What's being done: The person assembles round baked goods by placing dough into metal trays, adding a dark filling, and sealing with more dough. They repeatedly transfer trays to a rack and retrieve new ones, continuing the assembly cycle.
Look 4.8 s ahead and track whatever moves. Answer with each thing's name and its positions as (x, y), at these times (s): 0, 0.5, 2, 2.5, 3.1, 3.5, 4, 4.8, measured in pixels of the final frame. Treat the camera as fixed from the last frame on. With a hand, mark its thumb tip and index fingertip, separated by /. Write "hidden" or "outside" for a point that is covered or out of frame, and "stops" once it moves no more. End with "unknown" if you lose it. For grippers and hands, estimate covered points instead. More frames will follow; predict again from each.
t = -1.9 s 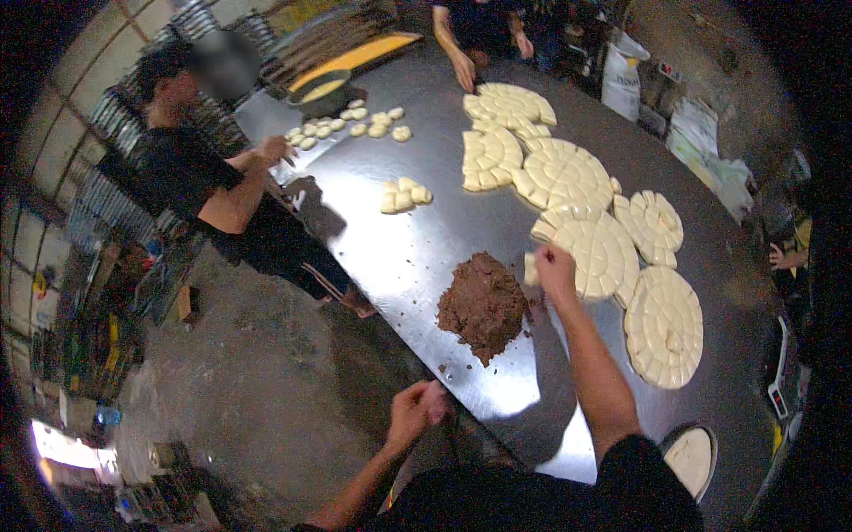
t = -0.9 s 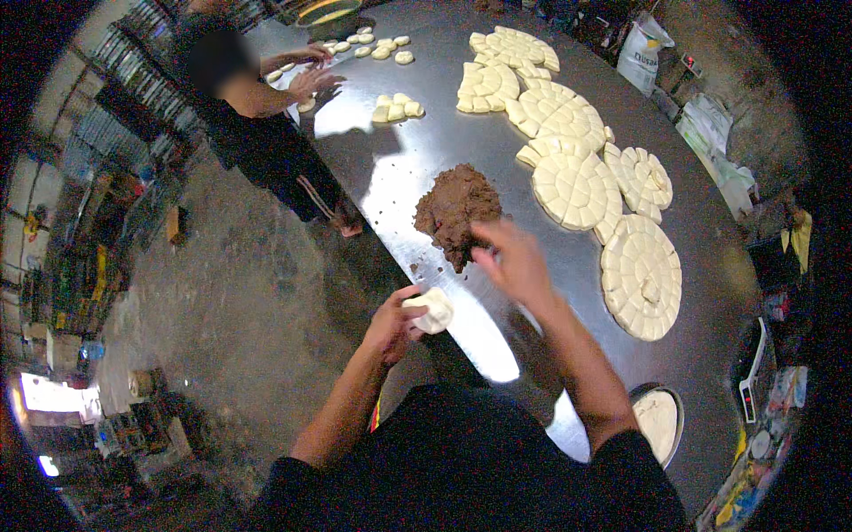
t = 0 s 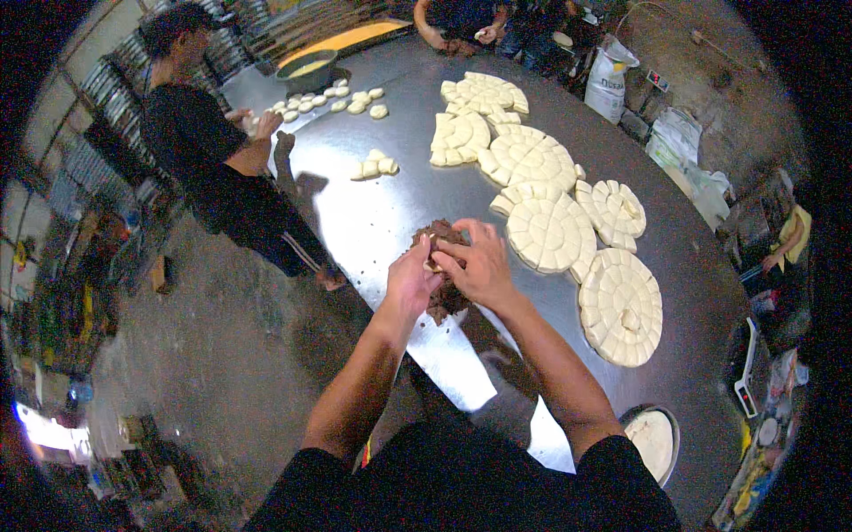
small white dough piece: (433, 259) (438, 224) (556, 316) (494, 383) (516, 402) (406, 175) (339, 134) (339, 134)
small white dough piece: hidden hidden hidden hidden hidden hidden (490, 233) (561, 399)
left hand: (424, 241)/(435, 239) (429, 219)/(431, 204) (588, 356)/(588, 347) (513, 380)/(499, 381) (335, 367)/(359, 382) (331, 370)/(350, 387) (379, 325)/(389, 330) (539, 316)/(540, 354)
right hand: (443, 258)/(451, 240) (445, 229)/(455, 220) (607, 413)/(616, 401) (613, 391)/(634, 361) (519, 404)/(526, 386) (468, 209)/(470, 205) (499, 226)/(498, 232) (588, 399)/(581, 390)

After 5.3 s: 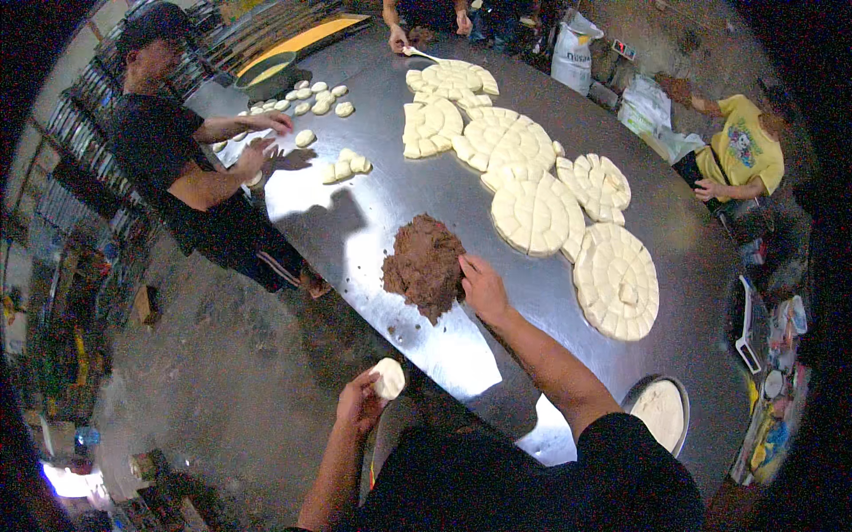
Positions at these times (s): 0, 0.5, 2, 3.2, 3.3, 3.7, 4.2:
small white dough piece: (387, 378) (433, 286) (655, 308) (522, 383) (516, 385) (501, 349) hidden
left hand: (377, 373)/(384, 368) (420, 280)/(428, 275) (637, 303)/(641, 314) (421, 349)/(441, 368) (380, 361)/(405, 380) (393, 384)/(399, 385) (362, 381)/(370, 394)
right hand: (465, 281)/(463, 259) (467, 266)/(464, 257) (639, 334)/(659, 329) (492, 354)/(499, 334) (508, 363)/(510, 357) (485, 324)/(489, 308) (501, 249)/(503, 227)

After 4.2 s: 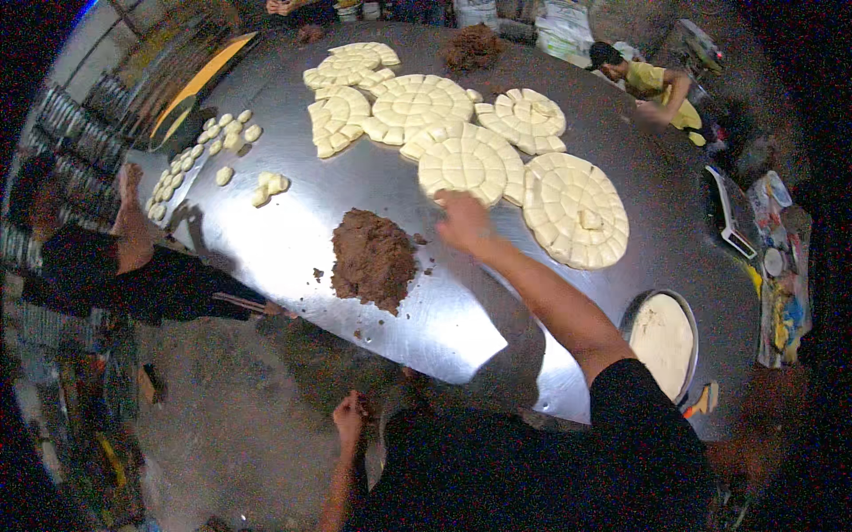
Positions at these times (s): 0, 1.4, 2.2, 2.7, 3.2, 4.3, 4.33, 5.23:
small white dough piece: (441, 202) (417, 350) (419, 261) (493, 256) (574, 252) (478, 332) (477, 331) (514, 343)
left hand: (354, 389)/(367, 398) (398, 338)/(399, 329) (401, 257)/(414, 248) (490, 251)/(490, 223) (543, 248)/(545, 222) (476, 325)/(466, 328) (472, 324)/(459, 326) (391, 346)/(401, 353)
right hand: (441, 217)/(436, 194) (441, 318)/(431, 306) (433, 266)/(429, 249) (516, 292)/(537, 271) (569, 291)/(591, 272) (577, 355)/(575, 340) (575, 348)/(574, 330) (510, 341)/(513, 332)

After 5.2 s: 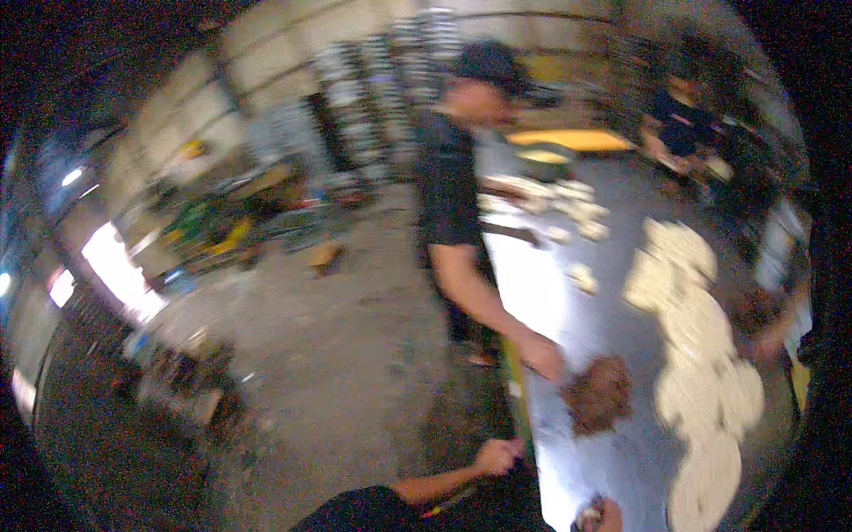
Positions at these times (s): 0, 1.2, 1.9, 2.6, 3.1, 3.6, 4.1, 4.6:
small white dough piece: hidden (647, 497) (610, 462) (543, 436) (641, 438) (698, 467) (714, 465) (657, 482)
left hand: (520, 450)/(518, 460) (623, 503)/(628, 498) (600, 432)/(602, 452) (542, 427)/(549, 423) (634, 429)/(640, 422) (692, 459)/(705, 440) (707, 457)/(714, 446) (648, 478)/(655, 469)
right hand: (589, 515)/(596, 512) (661, 477)/(657, 491) (607, 495)/(611, 487) (607, 417)/(607, 414) (646, 450)/(669, 430) (688, 478)/(702, 475) (693, 497)/(707, 498) outside/(651, 526)

